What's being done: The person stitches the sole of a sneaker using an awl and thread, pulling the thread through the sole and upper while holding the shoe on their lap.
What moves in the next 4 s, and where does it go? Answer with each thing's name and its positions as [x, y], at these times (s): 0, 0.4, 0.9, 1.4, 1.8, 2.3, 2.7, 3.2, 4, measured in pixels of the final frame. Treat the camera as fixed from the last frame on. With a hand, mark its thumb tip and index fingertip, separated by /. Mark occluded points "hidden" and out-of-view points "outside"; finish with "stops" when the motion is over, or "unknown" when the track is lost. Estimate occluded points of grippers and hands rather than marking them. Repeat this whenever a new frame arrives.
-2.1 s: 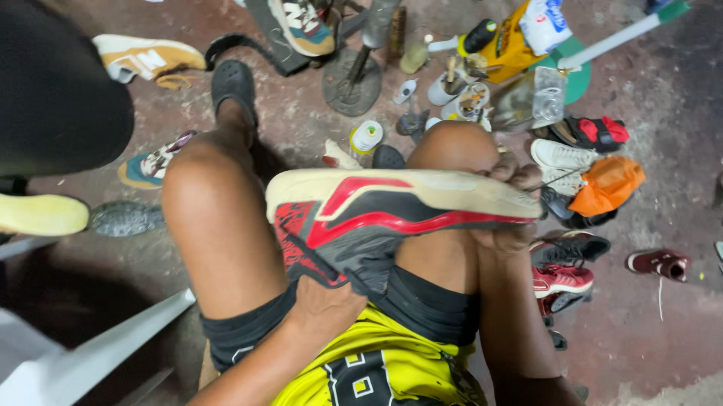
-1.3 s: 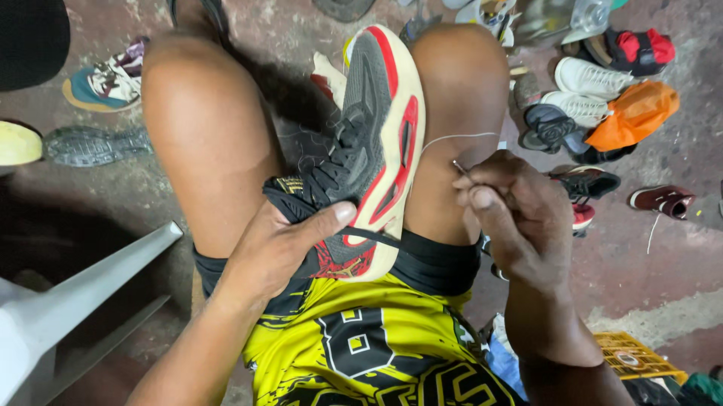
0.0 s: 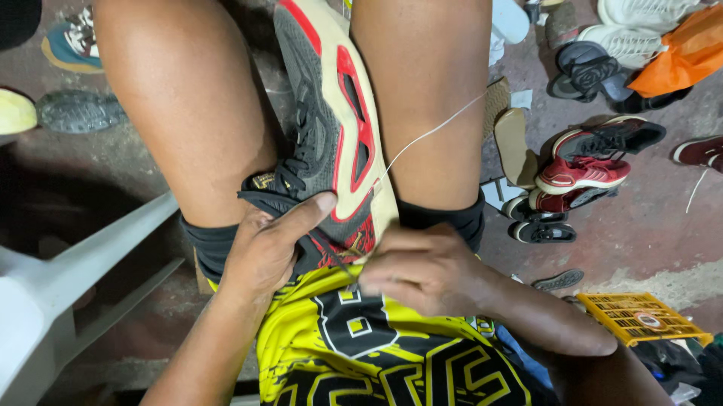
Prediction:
gray, red and cream sneaker: [328, 141] [327, 142] [326, 144] [322, 144] [314, 144] [312, 142] [316, 141] [324, 143] [321, 144]
stitching awl: hidden [373, 212] [374, 203] [369, 202] [359, 197] [353, 193] [358, 192] hidden hidden
left hand: [323, 204]/[327, 171] [335, 225]/[332, 187] [338, 225]/[334, 190] [337, 223]/[336, 199] [337, 218]/[329, 200] [331, 214]/[326, 195] [334, 213]/[328, 200] [340, 215]/[331, 204] [341, 210]/[335, 201]
right hand: [377, 283]/[363, 262] [399, 228]/[384, 209] [404, 221]/[385, 199] [400, 219]/[380, 195] [389, 212]/[370, 194] [384, 216]/[364, 190] [382, 211]/[369, 188] [381, 213]/[372, 195] [364, 201]/[376, 193]

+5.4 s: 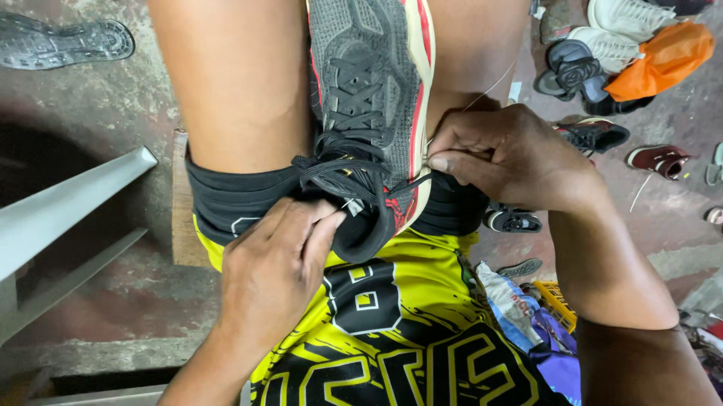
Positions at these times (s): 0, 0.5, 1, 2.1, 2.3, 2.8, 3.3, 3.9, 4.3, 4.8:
gray, red and cream sneaker: [367, 118] [366, 121] [360, 121] [348, 119] [347, 121] [350, 120] [350, 120] [355, 120] [370, 110] [372, 91]
stitching awl: [429, 160] [423, 160] [420, 165] [401, 169] [399, 170] [399, 171] [405, 168] [413, 165] [431, 168] [431, 176]
white thread: [342, 209] [331, 217] [476, 95] [453, 108] [453, 107] [453, 107] [458, 101] [459, 102] [456, 112] [454, 111]
left hand: [339, 220]/[325, 214] [310, 239]/[300, 230] [337, 212]/[335, 210] [348, 183]/[365, 156] [342, 186]/[361, 166] [356, 190]/[366, 168] [365, 196]/[365, 171] [350, 205]/[357, 191] [302, 200]/[291, 183] [404, 177]/[405, 137]
right hand: [437, 165]/[443, 159] [434, 164]/[438, 161] [424, 168]/[424, 161] [415, 179]/[408, 161] [416, 178]/[409, 162] [417, 176]/[412, 164] [424, 185]/[422, 165] [410, 183]/[451, 163] [465, 174]/[452, 157] [451, 172]/[433, 197]

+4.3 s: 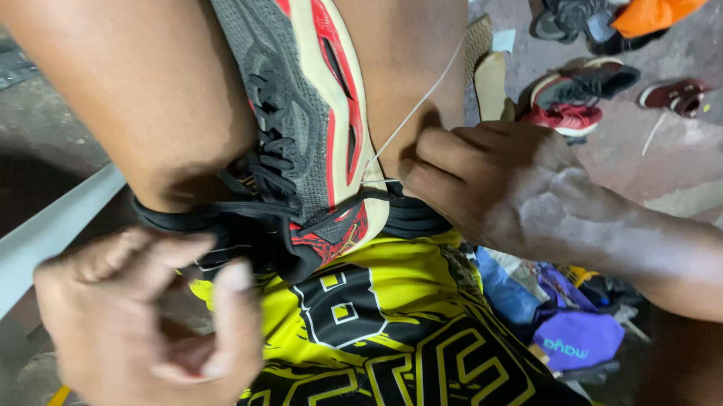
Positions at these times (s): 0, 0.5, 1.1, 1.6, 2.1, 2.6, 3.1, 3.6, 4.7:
gray, red and cream sneaker: [307, 130] [306, 107] [298, 110] [301, 110] [295, 110] [293, 109] [299, 113] [306, 111] [293, 107]
stitching awl: [391, 180] [399, 182] [381, 180] [399, 189] [391, 182] [419, 181] [434, 184] [398, 199] hidden
white thread: [418, 106] [420, 101] [415, 99] [416, 103] [413, 100] [407, 105] [408, 106] [414, 112] [379, 161]
left hand: [242, 247]/[226, 231] [363, 195]/[353, 154] [358, 194]/[348, 153] [358, 196]/[351, 154] [355, 191]/[349, 153] [339, 186]/[329, 153] [345, 215]/[333, 178] [360, 194]/[360, 185] [391, 229]/[347, 94]
right hand: [431, 182]/[413, 166] [418, 179]/[406, 203] [426, 189]/[405, 164] [421, 183]/[420, 220] [433, 192]/[409, 171] [492, 203]/[446, 168] [474, 213]/[458, 170] [455, 223]/[425, 200] [428, 131]/[435, 131]

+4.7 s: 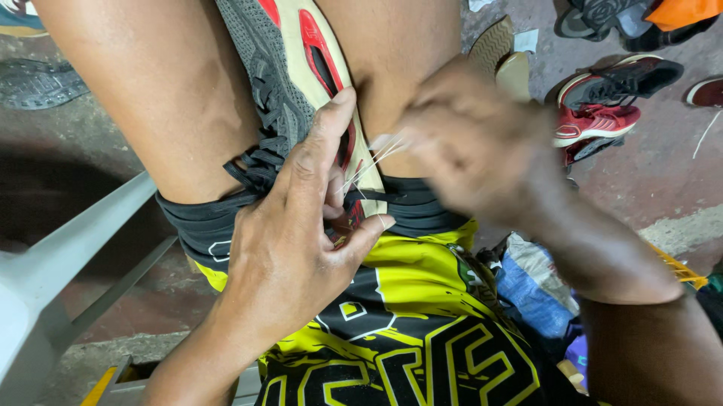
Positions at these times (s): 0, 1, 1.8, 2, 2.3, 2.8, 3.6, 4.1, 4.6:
gray, red and cream sneaker: [291, 111] [302, 112] [298, 115] [300, 114] [300, 114] [299, 133] [302, 127] [305, 128] [313, 123]
stitching awl: hidden [434, 175] hidden hidden hidden [416, 192] [436, 149] [422, 156] [482, 132]
white thread: [373, 160] [376, 191] [440, 209] [446, 191] [416, 178] [377, 190] [378, 182] [373, 191] [399, 173]
left hand: [385, 224]/[335, 98] [394, 241]/[352, 107] [359, 233]/[360, 136] [325, 231]/[323, 178] [236, 255]/[245, 244] [288, 232]/[274, 241] [293, 235]/[293, 222] [307, 225]/[309, 218] [295, 242]/[300, 227]
right hand: [422, 132]/[428, 132] [408, 195]/[407, 127] [506, 228]/[500, 231] [533, 202]/[520, 200] [532, 161]/[512, 142] [394, 202]/[400, 192] [418, 160]/[426, 182] [381, 172]/[398, 186] [469, 131]/[453, 155]

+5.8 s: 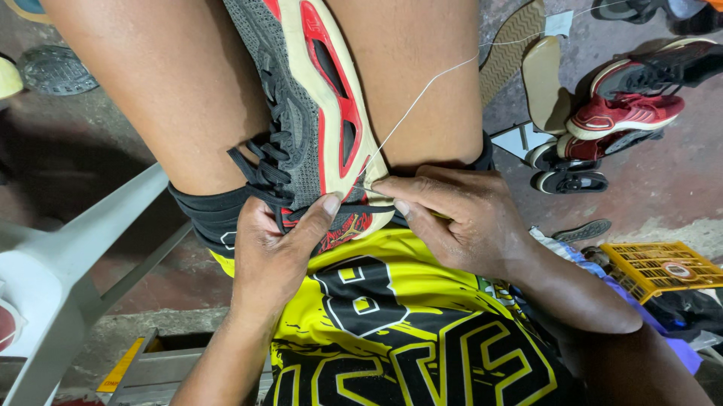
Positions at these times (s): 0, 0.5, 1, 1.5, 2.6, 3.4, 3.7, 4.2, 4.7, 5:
gray, red and cream sneaker: [311, 124] [309, 123] [301, 127] [298, 124] [302, 124] [311, 128] [316, 125] [329, 125] [332, 123] [355, 119]
stitching awl: [373, 192] [370, 187] [367, 189] [363, 187] [347, 181] [372, 190] [377, 184] [383, 181] [396, 184] [443, 162]
white thread: [418, 99] [418, 99] [418, 99] [418, 99] [418, 99] [418, 99] [418, 99] [418, 99] [438, 104] [436, 98]
left hand: [334, 205]/[335, 188] [337, 203]/[337, 188] [331, 202]/[333, 176] [339, 200]/[333, 201] [335, 197]/[329, 187] [322, 208]/[337, 191] [352, 205]/[349, 185] [331, 192]/[346, 178] [332, 191]/[347, 176] [338, 240]/[334, 232]
right hand: [403, 203]/[381, 183] [414, 212]/[383, 178] [415, 217]/[376, 177] [406, 209]/[374, 178] [370, 196]/[356, 184] [398, 195]/[384, 185] [402, 197]/[388, 183] [419, 193]/[385, 172] [422, 189]/[399, 178] [461, 166]/[443, 162]

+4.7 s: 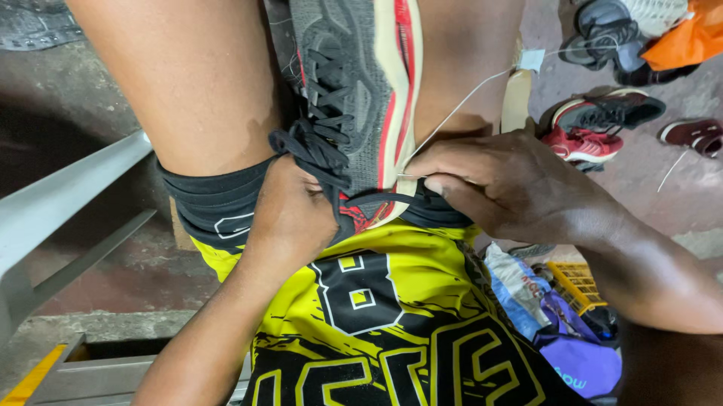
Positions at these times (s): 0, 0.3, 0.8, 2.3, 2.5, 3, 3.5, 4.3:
gray, red and cream sneaker: [356, 107] [373, 109] [415, 106] [495, 132] [506, 114] [474, 110] [460, 95] [449, 58]
stitching awl: [411, 177] [456, 161] hidden hidden hidden hidden hidden hidden
white thread: [461, 104] [480, 91] [305, 264] [567, 314] stops
left hand: [341, 179]/[359, 166] [355, 227]/[351, 218] [240, 335]/[242, 325] [527, 203]/[591, 139] [550, 245]/[665, 171] unknown
right hand: [437, 184]/[414, 172] [474, 167]/[456, 161] [531, 148]/[521, 142] [514, 139]/[500, 140] [520, 137]/[504, 138] [516, 136]/[492, 138] [518, 139]/[504, 145] [513, 132]/[498, 132]

